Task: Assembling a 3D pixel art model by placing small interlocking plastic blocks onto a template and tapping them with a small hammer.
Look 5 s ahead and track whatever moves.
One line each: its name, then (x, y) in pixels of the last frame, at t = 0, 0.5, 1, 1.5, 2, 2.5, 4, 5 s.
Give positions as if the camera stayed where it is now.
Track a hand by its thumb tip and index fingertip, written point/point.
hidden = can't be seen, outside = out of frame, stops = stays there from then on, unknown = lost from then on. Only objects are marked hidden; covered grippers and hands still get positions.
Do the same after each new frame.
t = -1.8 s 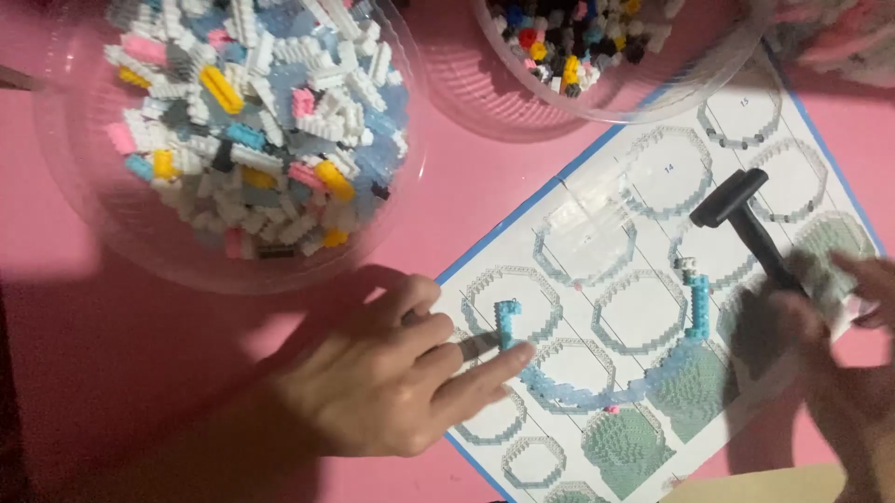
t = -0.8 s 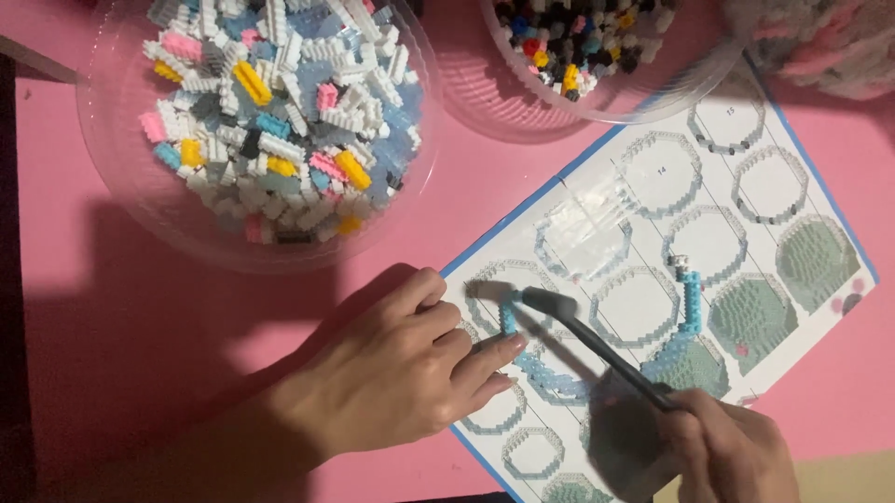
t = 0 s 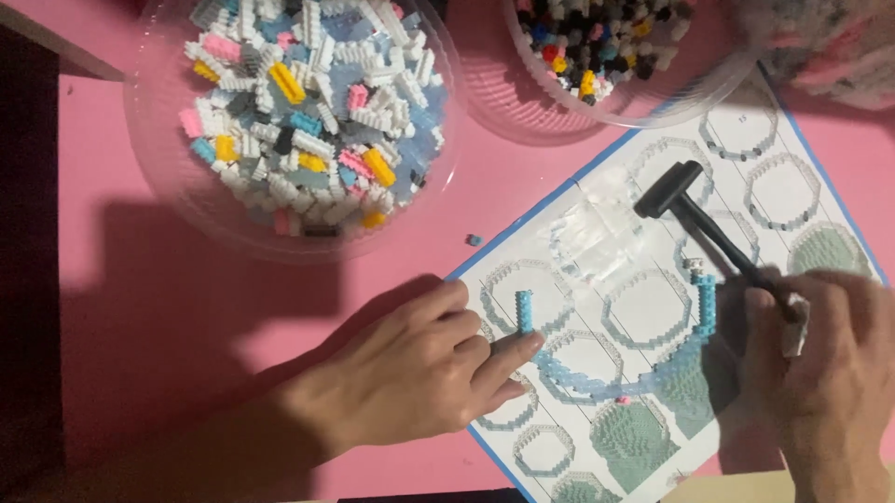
small black hammer: (710, 233) (704, 235) (704, 235) (704, 235) (704, 235) (704, 235) (704, 235) (716, 359)
curved blue block assembly: (615, 390) (608, 392) (609, 370) (613, 361) (606, 359) (605, 357) (608, 365) (621, 380)
tiny light blue block: (473, 239) (483, 250) (567, 289) (542, 284) (535, 293) (533, 294) (536, 281) (536, 281)
left hand: (529, 376)/(542, 331) (525, 383)/(541, 337) (526, 359)/(536, 326) (530, 349)/(538, 319) (526, 348)/(536, 318) (529, 344)/(535, 315) (503, 336)/(539, 324) (502, 340)/(546, 331)
right hand: (762, 294)/(784, 284) (470, 267)/(466, 232) (576, 309)/(565, 276) (547, 316)/(540, 259) (550, 300)/(540, 284) (546, 305)/(533, 279) (679, 284)/(684, 235) (759, 401)/(747, 443)

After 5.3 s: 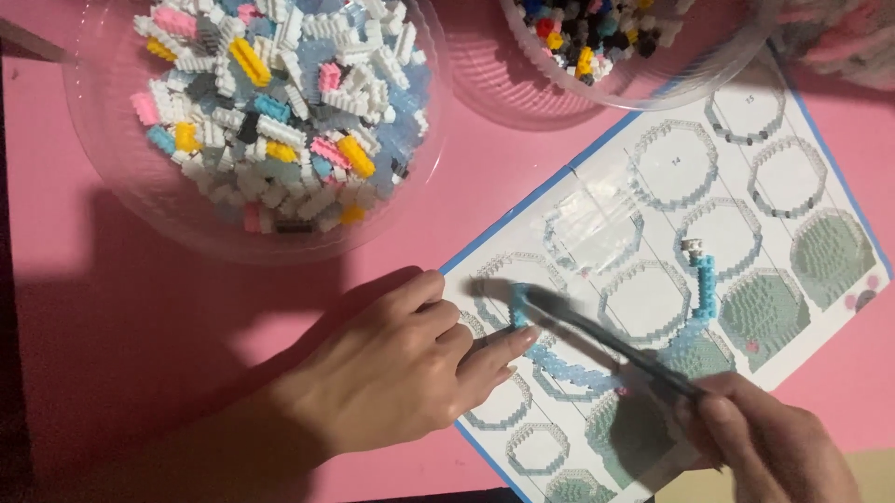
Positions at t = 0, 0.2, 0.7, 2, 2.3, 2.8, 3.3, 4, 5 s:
small black hammer: (608, 341) (614, 343) (871, 267) (798, 222) (794, 220) (794, 222) (793, 218) (792, 217) (771, 247)
curved blue block assembly: (610, 381) (608, 381) (610, 370) (612, 367) (612, 368) (613, 369) (612, 367) (612, 372) (586, 374)
left hand: (496, 352)/(534, 331) (500, 358)/(533, 328) (499, 377)/(536, 295) (528, 361)/(531, 311) (526, 366)/(524, 317) (524, 370)/(525, 321) (525, 364)/(524, 303) (552, 377)/(528, 266) (520, 349)/(530, 249)
right hand: (708, 391)/(681, 432) (707, 392)/(688, 436) (887, 357)/(796, 389) (832, 310)/(822, 305) (833, 311)/(821, 305) (830, 311)/(816, 307) (835, 311)/(826, 298) (829, 306)/(836, 297) (823, 335)/(826, 339)

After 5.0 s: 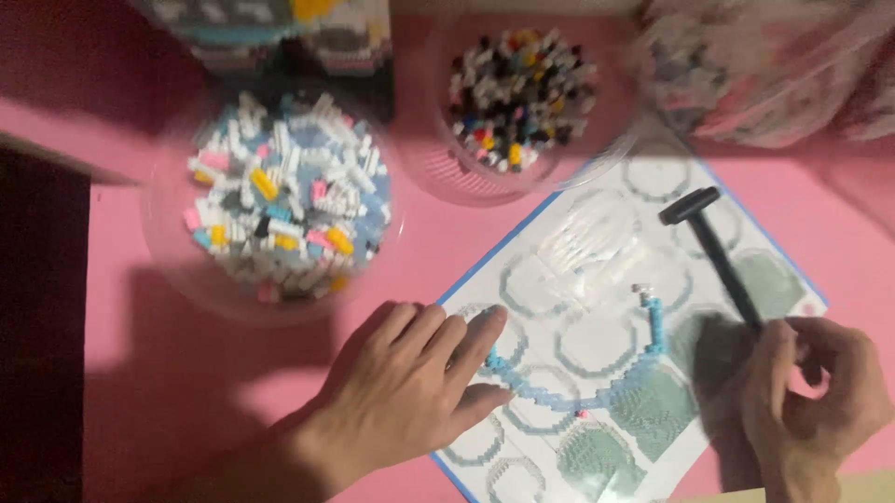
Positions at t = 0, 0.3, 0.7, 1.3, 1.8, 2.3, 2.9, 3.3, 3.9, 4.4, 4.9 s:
small black hammer: (716, 256) (716, 226) stops
curved blue block assembly: (578, 404) (578, 412) (601, 413) (601, 413) (601, 413) (601, 413) (610, 396) (606, 394) (606, 394) (596, 383) (595, 381)
tiny white block: hidden hidden hidden hidden (715, 321) (665, 319) (607, 316) (551, 314) (540, 314) (540, 312) (532, 312)
left hand: (512, 395)/(498, 313) (506, 395)/(499, 325) (509, 489)/(530, 384) outside outside/(616, 502) (540, 436)/(525, 410) (507, 394)/(521, 354) (511, 391)/(518, 346) (511, 382)/(516, 341) (506, 365)/(508, 318) (505, 355)/(506, 319)
right hand: (777, 324)/(782, 327) (605, 143)/(607, 123) (541, 115)/(546, 118) (687, 177)/(700, 189) (722, 322)/(721, 327) (618, 306)/(606, 291) (594, 329)/(574, 299) (563, 326)/(539, 292) (542, 337)/(532, 307) (550, 324)/(540, 301) (544, 324)/(536, 305)

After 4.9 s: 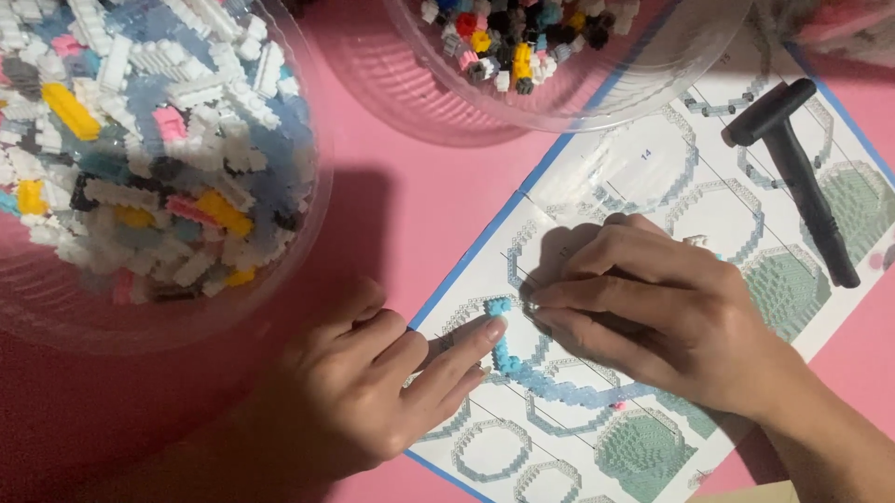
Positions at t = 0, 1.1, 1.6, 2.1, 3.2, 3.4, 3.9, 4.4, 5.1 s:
small black hammer: (800, 180) (800, 180) (800, 180) (800, 180) (800, 180) (800, 180) (800, 180) (799, 181) (604, 327)
curved blue block assembly: (610, 397) (607, 398) (595, 419) (511, 459) (489, 464) (490, 463) (490, 466) (505, 458) (524, 453)
tiny white block: (531, 306) (518, 307) (561, 284) (555, 297) hidden hidden hidden hidden hidden
left hand: (491, 359)/(495, 315) (513, 406)/(519, 346) (535, 409)/(489, 350) (505, 411)/(486, 340) (498, 377)/(486, 338) (498, 381)/(485, 345) (485, 364)/(486, 333) (491, 405)/(497, 349) (503, 416)/(508, 385)
right hand: (548, 324)/(538, 296) (532, 322)/(516, 290) (567, 304)/(568, 267) (575, 312)/(559, 281) (577, 316)/(533, 309) (560, 327)/(532, 304) (530, 323)/(541, 315) (820, 246)/(832, 215) (682, 358)/(661, 340)

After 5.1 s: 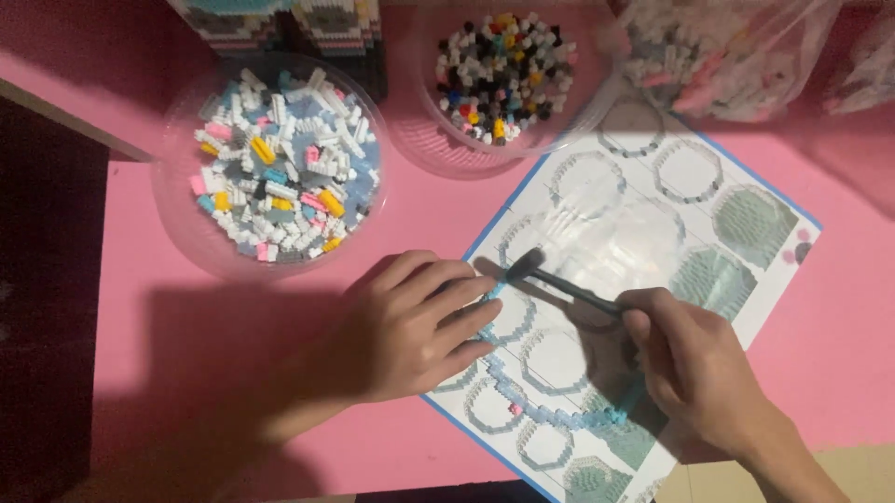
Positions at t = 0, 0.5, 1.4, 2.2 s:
small black hammer: (566, 288) (576, 290) (729, 218) (729, 218)
curved blue block assembly: (520, 401) (518, 403) (527, 409) (538, 288)
left hand: (496, 337)/(496, 308) (497, 339)/(494, 307) (489, 262)/(475, 277) (526, 293)/(537, 221)
right hand: (634, 322)/(623, 316) (644, 318)/(628, 306) (510, 292)/(500, 264) (684, 357)/(679, 331)

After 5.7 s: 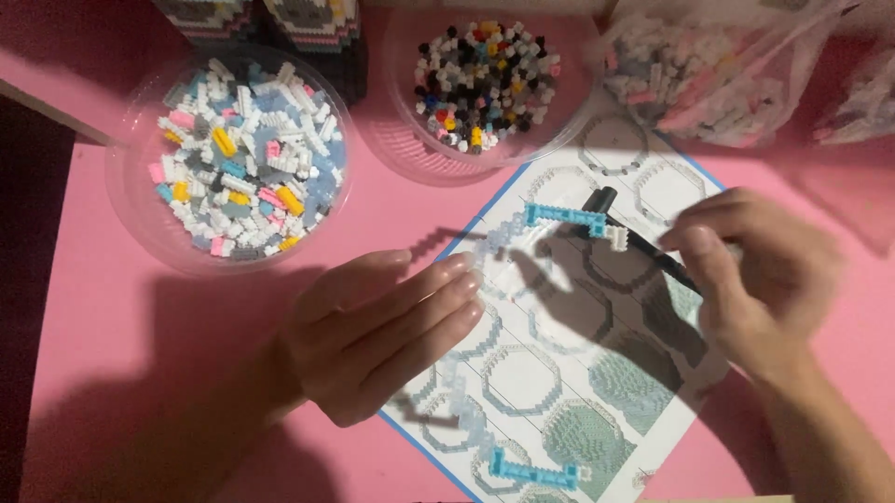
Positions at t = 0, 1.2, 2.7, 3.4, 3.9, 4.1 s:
curved blue block assembly: (456, 349) (481, 304) (480, 304) (488, 408) (507, 412) (507, 412)
left hand: (462, 335)/(478, 308) (447, 263)/(460, 294) (472, 319)/(461, 328) (463, 475)/(497, 415) (507, 441)/(505, 312) (520, 446)/(498, 307)
right hand: (691, 221)/(673, 247) (633, 225)/(621, 259) (652, 248)/(635, 273) (641, 439)/(625, 402) (628, 412)/(661, 313) (560, 411)/(615, 299)

